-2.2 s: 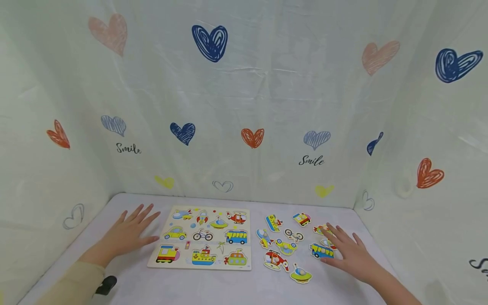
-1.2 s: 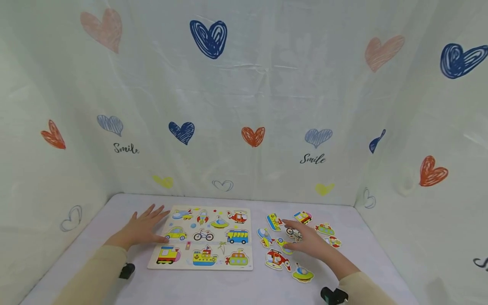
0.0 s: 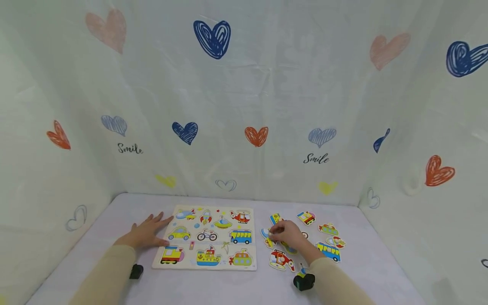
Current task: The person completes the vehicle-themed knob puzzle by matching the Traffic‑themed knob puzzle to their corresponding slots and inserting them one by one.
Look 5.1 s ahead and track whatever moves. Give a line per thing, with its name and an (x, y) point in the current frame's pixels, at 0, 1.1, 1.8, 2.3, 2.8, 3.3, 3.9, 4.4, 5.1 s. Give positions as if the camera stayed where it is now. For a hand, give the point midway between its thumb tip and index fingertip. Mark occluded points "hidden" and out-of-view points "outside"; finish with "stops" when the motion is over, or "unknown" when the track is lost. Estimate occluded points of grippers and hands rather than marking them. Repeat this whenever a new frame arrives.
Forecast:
wooden vehicle puzzle board: (208, 236) (211, 236) (218, 237) (224, 238) stops
blue and yellow airplane puzzle piece: (268, 237) (266, 231) (252, 224) (240, 223) (225, 220) (209, 217) (201, 215) stops
left hand: (165, 235) (168, 235) (176, 236) (182, 236) stops
right hand: (267, 238) (265, 231) (251, 224) (238, 221) (222, 217) (205, 214) (198, 213) stops

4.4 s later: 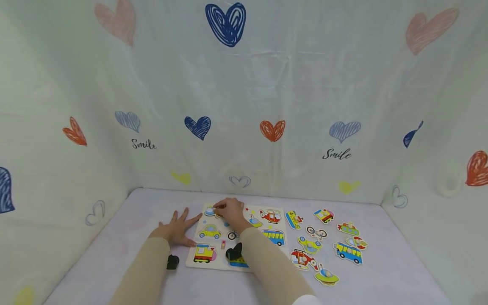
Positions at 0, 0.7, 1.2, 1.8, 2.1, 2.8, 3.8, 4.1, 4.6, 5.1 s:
right hand: (210, 211) (209, 212) (210, 213) (212, 215) (222, 217) (249, 225) (312, 234) (330, 239) (353, 242) (356, 242)

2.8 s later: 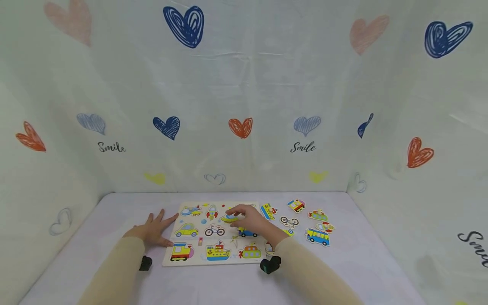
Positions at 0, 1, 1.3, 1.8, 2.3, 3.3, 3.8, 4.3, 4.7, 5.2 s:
rocket puzzle piece: (326, 226) (326, 226) (326, 226) (326, 226) (324, 226) (325, 225) (326, 224) (308, 219) (289, 219) (270, 222)
right hand: (224, 221) (284, 223) (300, 227) (321, 227) (324, 228) (324, 228) (325, 225) (306, 220) (289, 221) (266, 223)

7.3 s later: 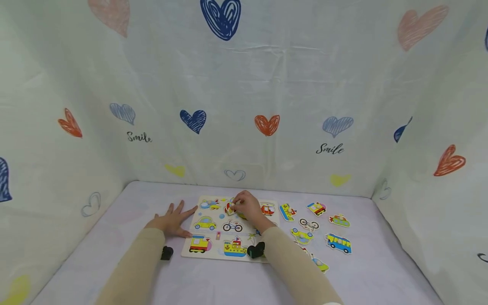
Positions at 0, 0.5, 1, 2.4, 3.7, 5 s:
right hand: (228, 208) (225, 209) (226, 210) (236, 207) (294, 230) (315, 264)

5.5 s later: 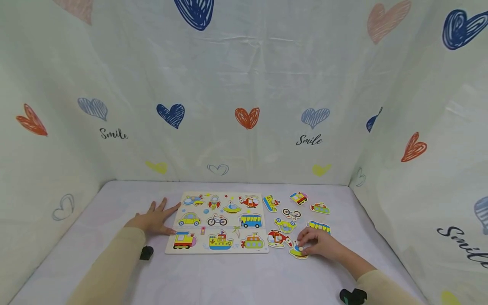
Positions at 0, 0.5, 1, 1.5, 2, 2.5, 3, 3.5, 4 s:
yellow UFO puzzle piece: (299, 252) (295, 242) (272, 233) (255, 224) (243, 214) (234, 209) stops
right hand: (298, 253) (294, 244) (269, 232) (253, 225) (241, 214) (234, 206) (229, 205) stops

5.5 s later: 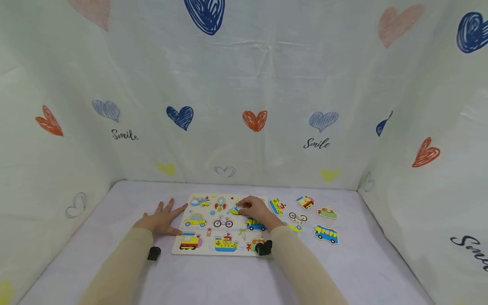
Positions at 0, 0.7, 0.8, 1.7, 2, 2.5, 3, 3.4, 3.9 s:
right hand: (235, 211) (253, 206) (256, 207) (277, 237) (283, 246) (285, 250) (285, 249) (285, 245) (289, 252)

